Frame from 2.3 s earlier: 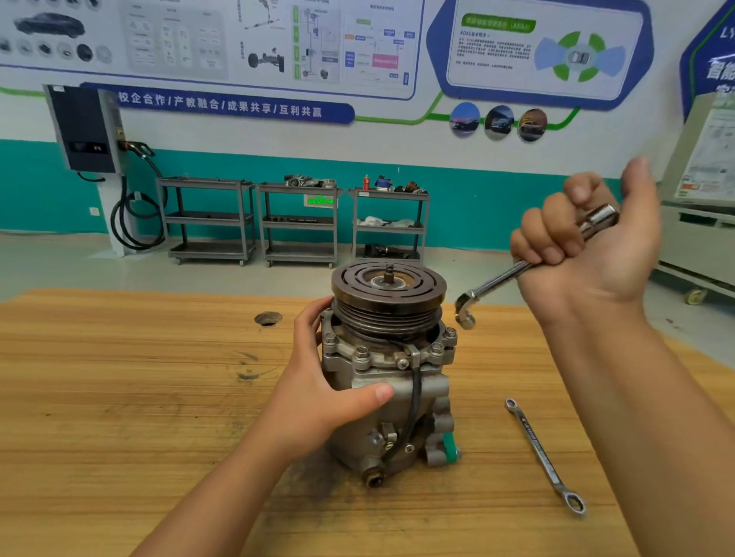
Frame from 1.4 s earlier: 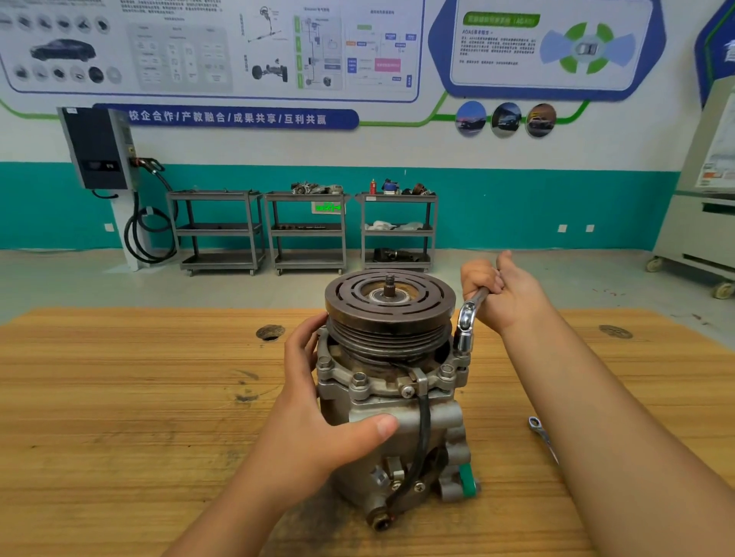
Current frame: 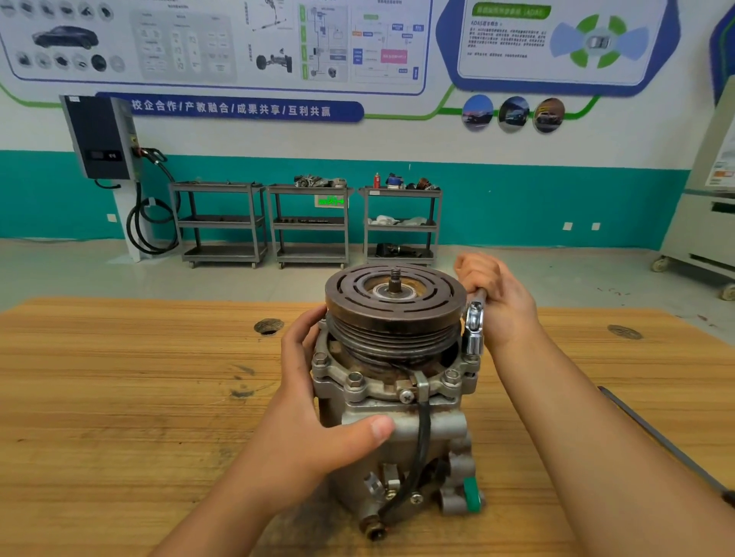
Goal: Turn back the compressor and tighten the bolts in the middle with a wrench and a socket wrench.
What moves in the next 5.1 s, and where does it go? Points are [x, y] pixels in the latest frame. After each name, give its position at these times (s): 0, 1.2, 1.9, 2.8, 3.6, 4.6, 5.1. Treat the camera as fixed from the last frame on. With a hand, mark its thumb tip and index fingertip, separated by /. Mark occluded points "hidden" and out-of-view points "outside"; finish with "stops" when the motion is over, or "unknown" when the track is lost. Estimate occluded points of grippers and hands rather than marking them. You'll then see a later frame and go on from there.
metal compressor with pulley: [394, 400] [399, 401] [396, 400] [396, 404] [375, 322] [385, 398] [384, 397]
L-shaped socket wrench: [478, 299] [522, 310] [520, 308] [600, 326] hidden [693, 212] [548, 258]
left hand: [392, 434]/[329, 301] [391, 432]/[327, 301] [388, 435]/[328, 304] [393, 432]/[319, 303] [391, 418]/[323, 294] [366, 426]/[322, 300] [367, 423]/[320, 302]
right hand: [464, 258]/[485, 273] [559, 264]/[572, 281] [551, 267]/[577, 288] outside/[690, 304] [322, 363]/[347, 381] [636, 222]/[592, 246] [536, 230]/[533, 172]

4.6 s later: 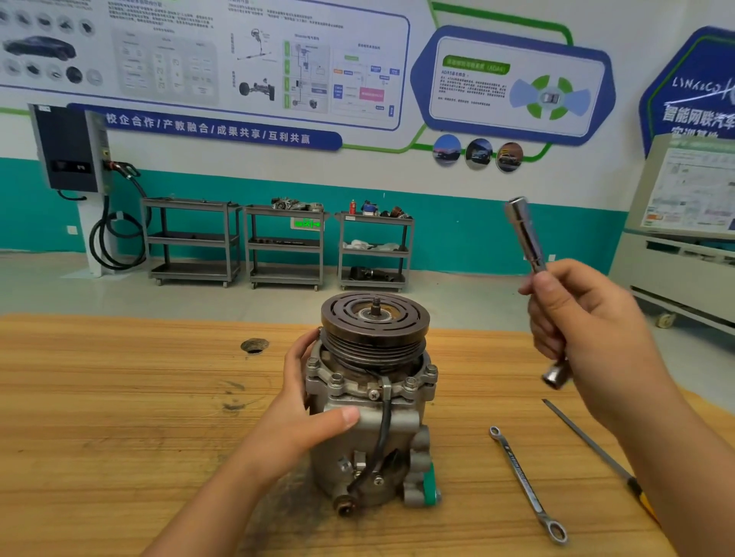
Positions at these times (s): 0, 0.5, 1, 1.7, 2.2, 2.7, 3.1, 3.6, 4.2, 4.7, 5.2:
L-shaped socket wrench: [541, 281] [481, 297] [498, 339] [497, 480] stops
double-ended ring wrench: [525, 481] [525, 481] [525, 481] [514, 460] [510, 388] [494, 342] [495, 353] [492, 346] [497, 363] [506, 370] [419, 425]
left hand: [358, 419]/[319, 321] [358, 418]/[318, 324] [340, 409]/[314, 335] [345, 412]/[317, 328] [364, 397]/[301, 336] [360, 416]/[308, 333] [372, 433]/[309, 326] [350, 421]/[344, 318] [345, 437]/[328, 323] [366, 450]/[323, 329] [377, 440]/[322, 331]
right hand: [539, 275]/[516, 288] [483, 273]/[481, 231] [485, 343]/[471, 357] [485, 445]/[517, 454] [498, 369]/[492, 391] [490, 317]/[482, 329] [483, 337]/[477, 343] [475, 338]/[465, 340] [490, 345]/[492, 361] [514, 341]/[510, 382] [401, 395]/[397, 412]

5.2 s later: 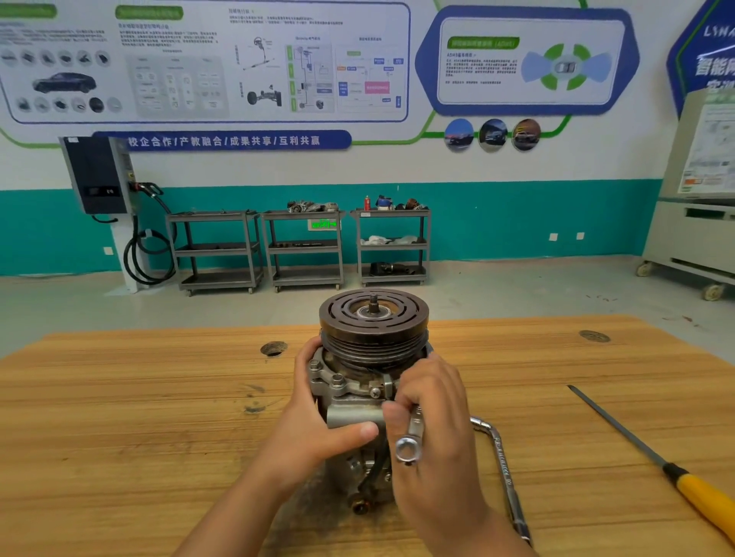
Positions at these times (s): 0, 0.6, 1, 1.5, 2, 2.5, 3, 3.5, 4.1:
metal compressor with pulley: [369, 397] [374, 398] [375, 399] [376, 398] [361, 374] [374, 400] [374, 402] [373, 369] [377, 402]
double-ended ring wrench: [415, 423] [506, 358] [495, 338] [518, 363] [384, 407] [488, 334] [485, 360] [373, 449] [484, 343]
left hand: [385, 437]/[324, 332] [380, 433]/[321, 333] [375, 433]/[321, 334] [382, 425]/[320, 340] [386, 428]/[323, 333] [384, 431]/[322, 333] [390, 430]/[322, 336] [376, 405]/[343, 343] [408, 435]/[335, 342]
right hand: [397, 392]/[399, 409] [486, 329]/[466, 371] [514, 301]/[525, 327] [542, 329]/[530, 363] [352, 367]/[365, 407] [515, 288]/[529, 327] [511, 317]/[521, 352] [320, 396]/[349, 435] [506, 296]/[513, 319]

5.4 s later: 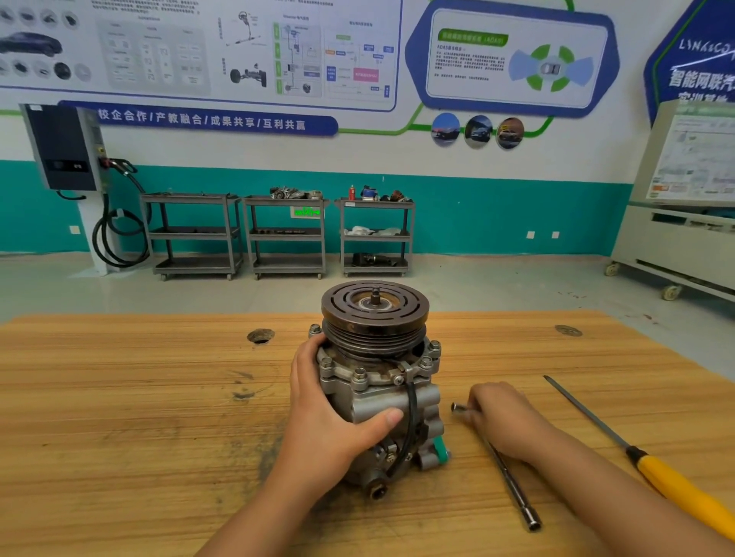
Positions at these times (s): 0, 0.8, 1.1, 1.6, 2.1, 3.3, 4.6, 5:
L-shaped socket wrench: [501, 462] [453, 274] [440, 275] [436, 276] [438, 283] [436, 288] [369, 290] [361, 293]
left hand: [402, 418]/[332, 328] [455, 299]/[445, 286] [453, 304]/[439, 302] [448, 300]/[440, 291] [449, 298]/[450, 297] [438, 267]/[446, 281] [368, 408]/[318, 318] [382, 412]/[315, 320]
right hand: [457, 404]/[463, 407] [436, 205]/[420, 199] [423, 217]/[406, 205] [415, 216]/[411, 209] [425, 194]/[403, 204] [386, 202]/[417, 227] [334, 200]/[334, 220] [356, 211]/[361, 228]

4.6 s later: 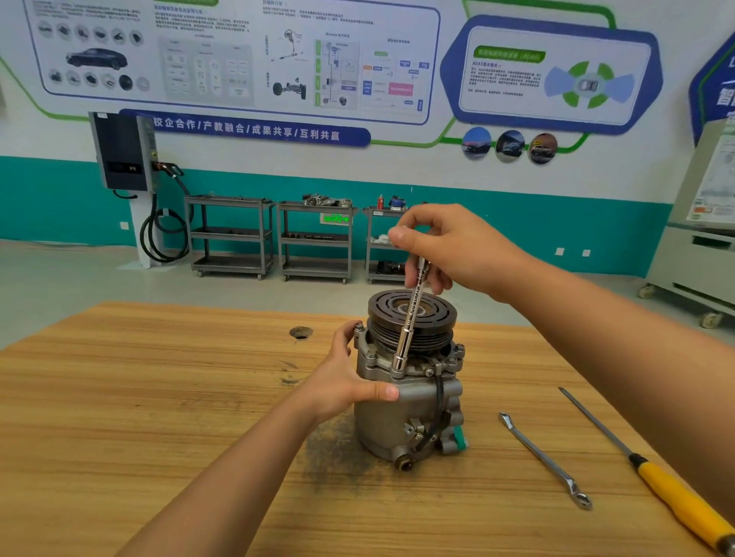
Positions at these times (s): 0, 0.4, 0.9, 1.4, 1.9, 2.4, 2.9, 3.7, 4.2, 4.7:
metal compressor with pulley: [408, 377] [408, 379] [406, 380] [405, 379] [396, 382] [392, 389] [390, 401] stops
L-shaped socket wrench: [416, 299] [410, 300] [429, 306] [439, 304] [453, 342] [462, 307] [464, 251] [449, 297] [486, 263] [471, 307]
left hand: [403, 393]/[360, 319] [414, 397]/[358, 320] [424, 391]/[350, 328] [420, 387]/[348, 331] [439, 403]/[353, 363] [386, 398]/[332, 325] [418, 415]/[316, 346] [389, 417]/[322, 351] [389, 423]/[330, 351] [389, 427]/[330, 351]
right hand: [389, 229]/[387, 243] [404, 237]/[408, 250] [423, 225]/[408, 256] [416, 243]/[426, 275] [459, 219]/[452, 260] [463, 227]/[466, 258] [455, 222]/[447, 257] [421, 232]/[427, 259] [477, 167]/[483, 204] [450, 233]/[462, 261]

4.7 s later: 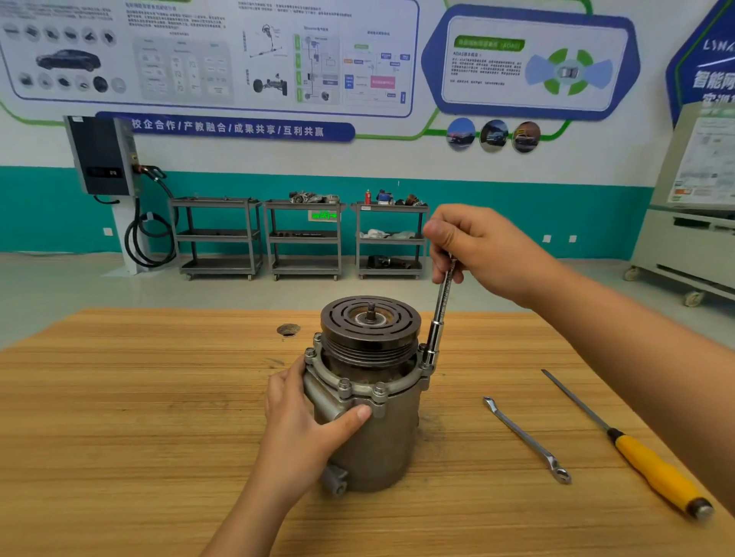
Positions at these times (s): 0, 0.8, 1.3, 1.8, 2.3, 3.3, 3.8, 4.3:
L-shaped socket wrench: [443, 294] [433, 299] [429, 297] [430, 295] [433, 297] [396, 313] [394, 316] [389, 318]
right hand: [419, 222]/[432, 249] [432, 228]/[420, 235] [438, 222]/[406, 244] [391, 219]/[416, 257] [397, 219]/[417, 253] [372, 215]/[386, 260] [367, 218]/[352, 244] [397, 229]/[369, 245]

